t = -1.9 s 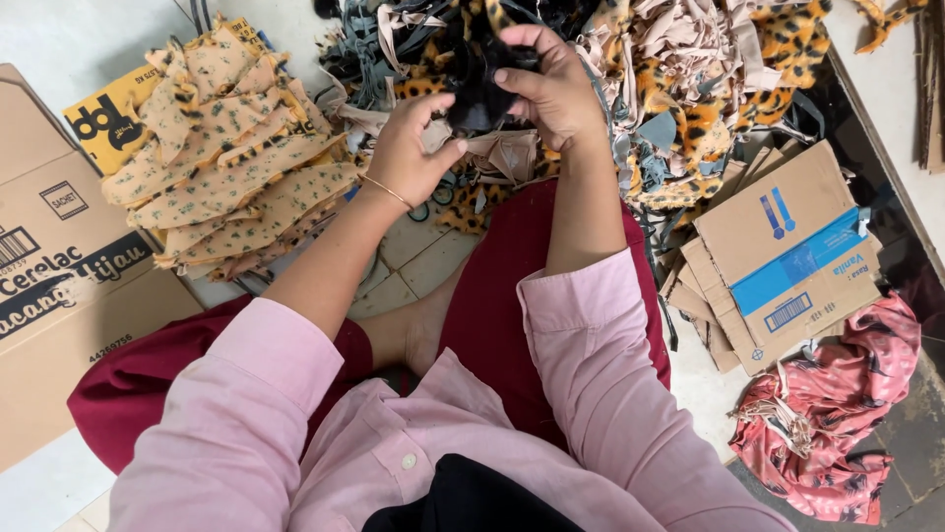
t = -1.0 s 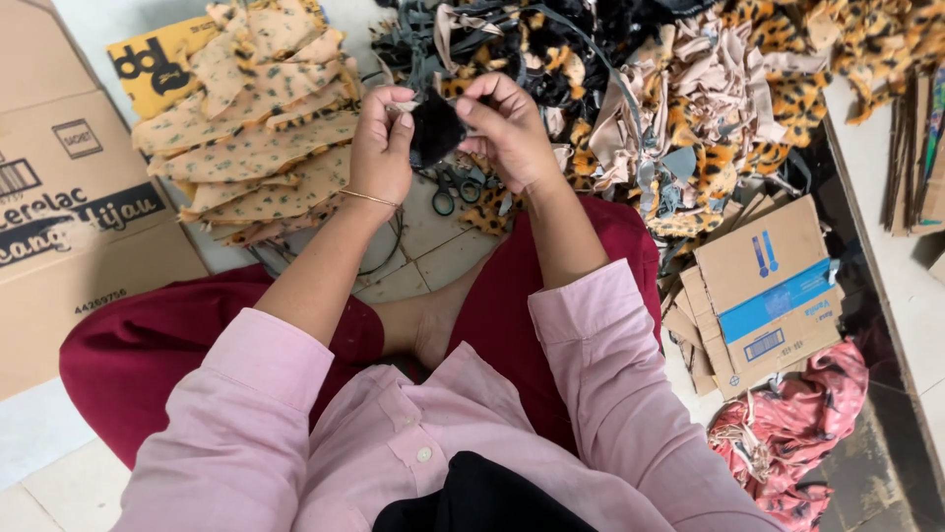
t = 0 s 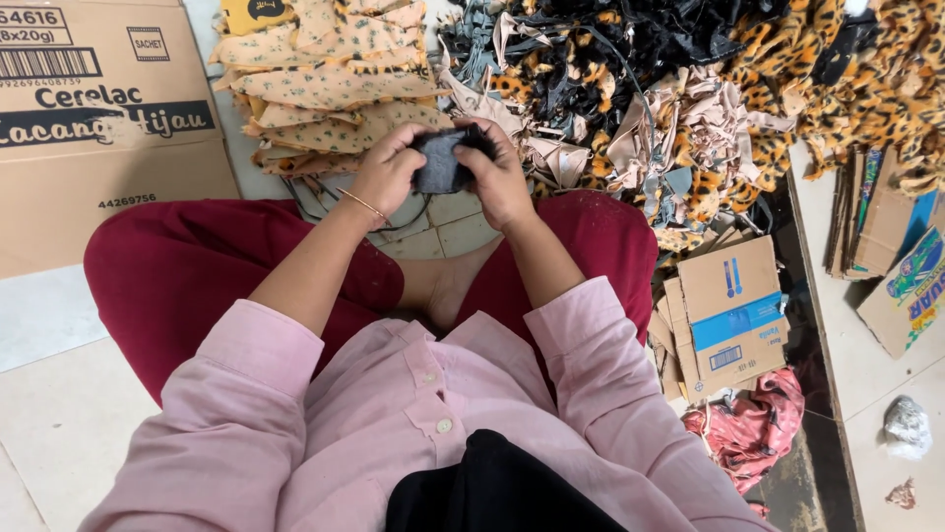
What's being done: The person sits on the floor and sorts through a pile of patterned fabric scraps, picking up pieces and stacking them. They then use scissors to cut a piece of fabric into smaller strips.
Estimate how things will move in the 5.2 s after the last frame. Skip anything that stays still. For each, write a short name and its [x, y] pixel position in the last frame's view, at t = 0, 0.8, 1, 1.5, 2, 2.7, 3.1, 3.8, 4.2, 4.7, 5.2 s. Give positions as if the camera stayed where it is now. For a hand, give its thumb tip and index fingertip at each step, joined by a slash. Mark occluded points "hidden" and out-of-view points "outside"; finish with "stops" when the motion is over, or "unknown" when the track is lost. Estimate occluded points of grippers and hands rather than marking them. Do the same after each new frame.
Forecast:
black furry fabric piece with grey backing: [443, 160] [349, 54] [307, 25] outside [307, 4] [348, 78] [331, 60] [367, 75] [326, 68] stops
left hand: [421, 155]/[436, 137] [305, 51]/[323, 35] [260, 26]/[276, 3] [250, 14]/outside [261, 9]/outside [298, 78]/[317, 76] [289, 73]/[302, 60] [344, 86]/[368, 64] [462, 138]/[491, 93] [502, 183]/[527, 143] [502, 197]/[526, 160]
right hand: [453, 148]/[457, 120] [392, 49]/[380, 4] [349, 20]/outside outside [349, 5]/outside [386, 66]/[382, 40] [365, 39]/[362, 37] [408, 83]/[407, 72] [458, 118]/[465, 104] [624, 114]/[631, 98] [597, 131]/[606, 105]

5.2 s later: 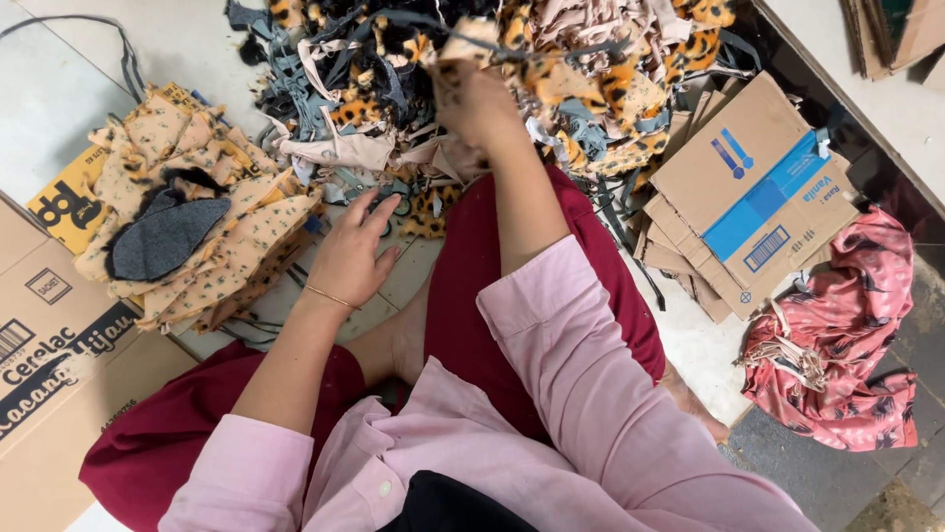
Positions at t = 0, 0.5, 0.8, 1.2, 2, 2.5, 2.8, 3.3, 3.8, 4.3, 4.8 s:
leaf-shaped leopard fabric piece: hidden hidden hidden hidden [389, 83] [392, 81] [394, 80] [323, 112] [251, 220] [107, 218] [57, 204]
small leopard fabric scrap: hidden hidden hidden hidden [375, 180] [362, 187] [379, 187] [422, 223] stops
bunch of mixed fabric scraps: [569, 66] [570, 51] [562, 54] [561, 50] [572, 42] stops
left hand: [396, 248]/[398, 198] [381, 258]/[380, 210] [384, 258]/[382, 211] [389, 250]/[386, 201] [388, 182]/[376, 181] [366, 185]/[358, 169] [380, 187]/[370, 159] [275, 151]/[329, 135] [217, 200]/[212, 196] [82, 218]/[78, 227] [79, 221]/[48, 222]
right hand: [452, 120]/[451, 79] [503, 96]/[487, 51] [481, 113]/[469, 73] [469, 94]/[465, 86] [501, 114]/[494, 95] [448, 84]/[429, 73] [412, 75]/[422, 58] [344, 100]/[325, 76] [321, 228]/[316, 211] [230, 155]/[215, 142] [171, 124]/[154, 114]

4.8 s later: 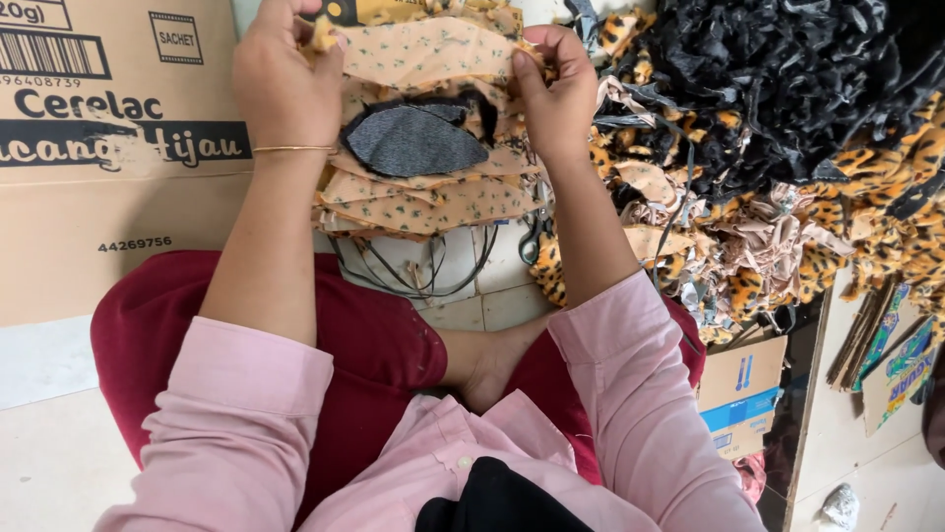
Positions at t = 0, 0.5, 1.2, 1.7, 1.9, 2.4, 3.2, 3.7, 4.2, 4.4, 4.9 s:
leaf-shaped leopard fabric piece: [425, 52] [405, 50] [416, 64] stops
leaf-shaped leopard fabric piece: [657, 242] [657, 242] [592, 237] [590, 225] [576, 221] [509, 149] [403, 26] [412, 21] [431, 8] [420, 5] [409, 9]
left hand: [337, 36]/[321, 14] [449, 112]/[445, 60] [488, 159]/[493, 109] [522, 174]/[531, 123] [516, 166]/[526, 119] [512, 139]/[486, 33] outside [322, 12]/outside [398, 43]/[391, 10] [422, 70]/[375, 4] [433, 59]/[388, 51]
right hand: [520, 54]/[524, 37] [460, 96]/[459, 59] [597, 242]/[587, 217] [592, 218]/[591, 211] [584, 213]/[590, 212] [509, 127]/[505, 130] [483, 21]/[481, 13] [498, 16]/[489, 19] outside [505, 1]/[485, 1] [508, 32]/[497, 24]

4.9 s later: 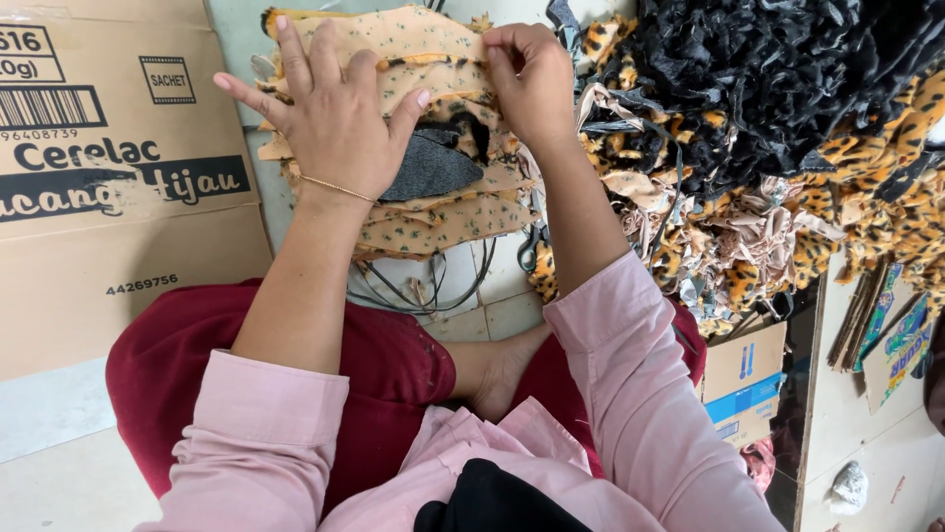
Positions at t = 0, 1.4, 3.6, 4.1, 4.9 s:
leaf-shaped leopard fabric piece: [396, 35] [364, 22] stops
bunch of mixed fabric scraps: [746, 225] [746, 225] hidden [739, 174] [759, 171]
left hand: [423, 83]/[378, 78] [552, 268]/[573, 232] [624, 286]/[629, 218] [679, 210]/[726, 163] [790, 120]/[776, 107]
right hand: [494, 50]/[482, 43] [610, 224]/[614, 206] unknown

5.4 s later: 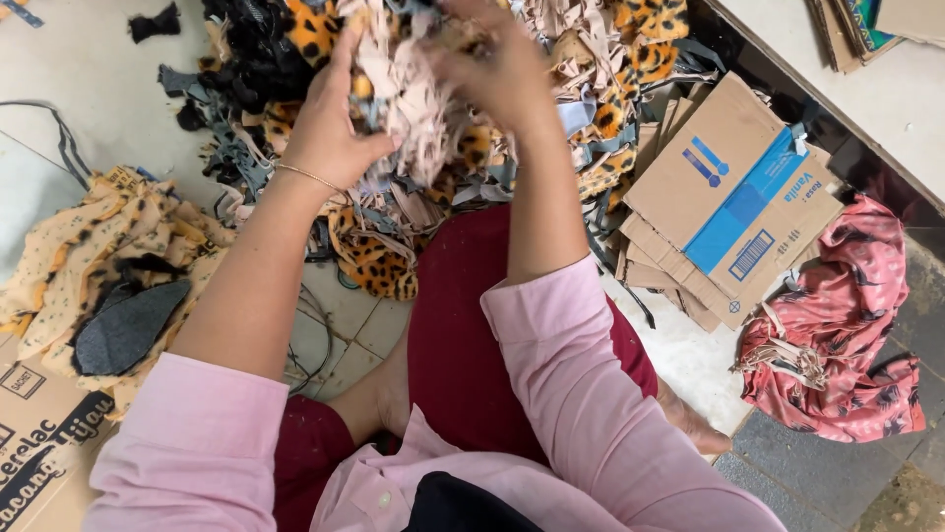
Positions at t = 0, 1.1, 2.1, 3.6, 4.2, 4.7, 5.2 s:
leaf-shaped leopard fabric piece: hidden hidden hidden [137, 308] [138, 292] [126, 290] [205, 231]
bunch of mixed fabric scraps: [406, 89] [434, 64] [399, 36] [421, 36] stops
left hand: [401, 143]/[344, 28] [459, 148]/[375, 26] [443, 114]/[390, 52] [154, 359]/[110, 316] [71, 344]/[41, 328] [13, 331]/outside [104, 164]/[80, 143]
right hand: [437, 67]/[447, 7] [501, 42]/[505, 25] [426, 3]/[434, 4] [77, 326]/[55, 308] [139, 273]/[126, 257] [186, 272]/[167, 276] [244, 299]/[236, 294]

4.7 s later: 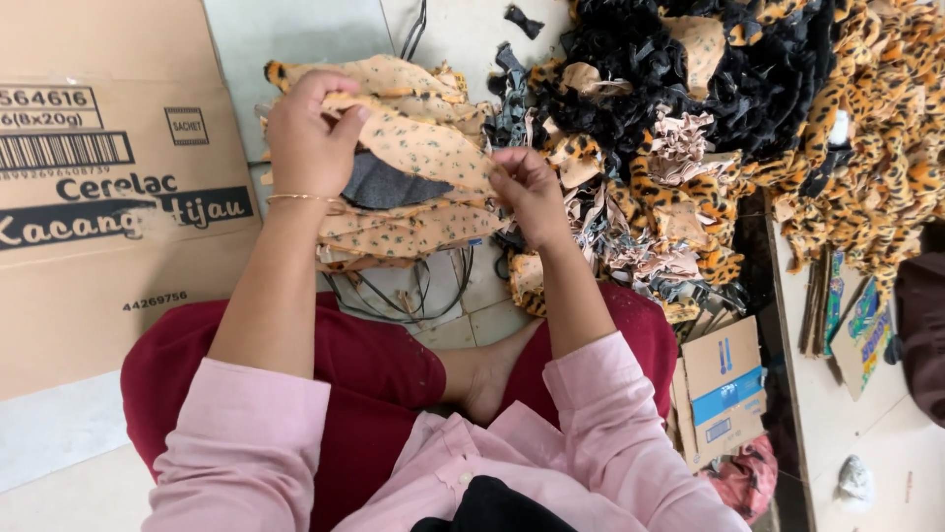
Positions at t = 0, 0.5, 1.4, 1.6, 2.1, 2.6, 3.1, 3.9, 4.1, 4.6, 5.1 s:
leaf-shaped leopard fabric piece: [422, 148] [463, 152] [470, 185] [460, 120] stops
leaf-shaped leopard fabric piece: hidden hidden hidden [560, 199] [587, 182] [588, 190] [467, 177] [398, 163] [392, 164] [408, 160] [371, 154]
left hand: [361, 107]/[358, 88] [463, 61]/[466, 37] [506, 117]/[485, 92] [543, 206]/[538, 189] [591, 204]/[593, 132] [599, 194]/[619, 184] [438, 177]/[450, 139] [309, 155]/[316, 102] [307, 159]/[316, 104] [399, 183]/[403, 163] [508, 272]/[518, 254]
right hand: [491, 177]/[492, 170] [475, 221]/[474, 214] [519, 202]/[511, 202] [565, 213]/[567, 197] [599, 185]/[596, 188] [564, 207]/[573, 182] [529, 194]/[531, 174] [469, 152]/[474, 139] [464, 162]/[467, 144] [493, 177]/[483, 167] [542, 253]/[545, 236]

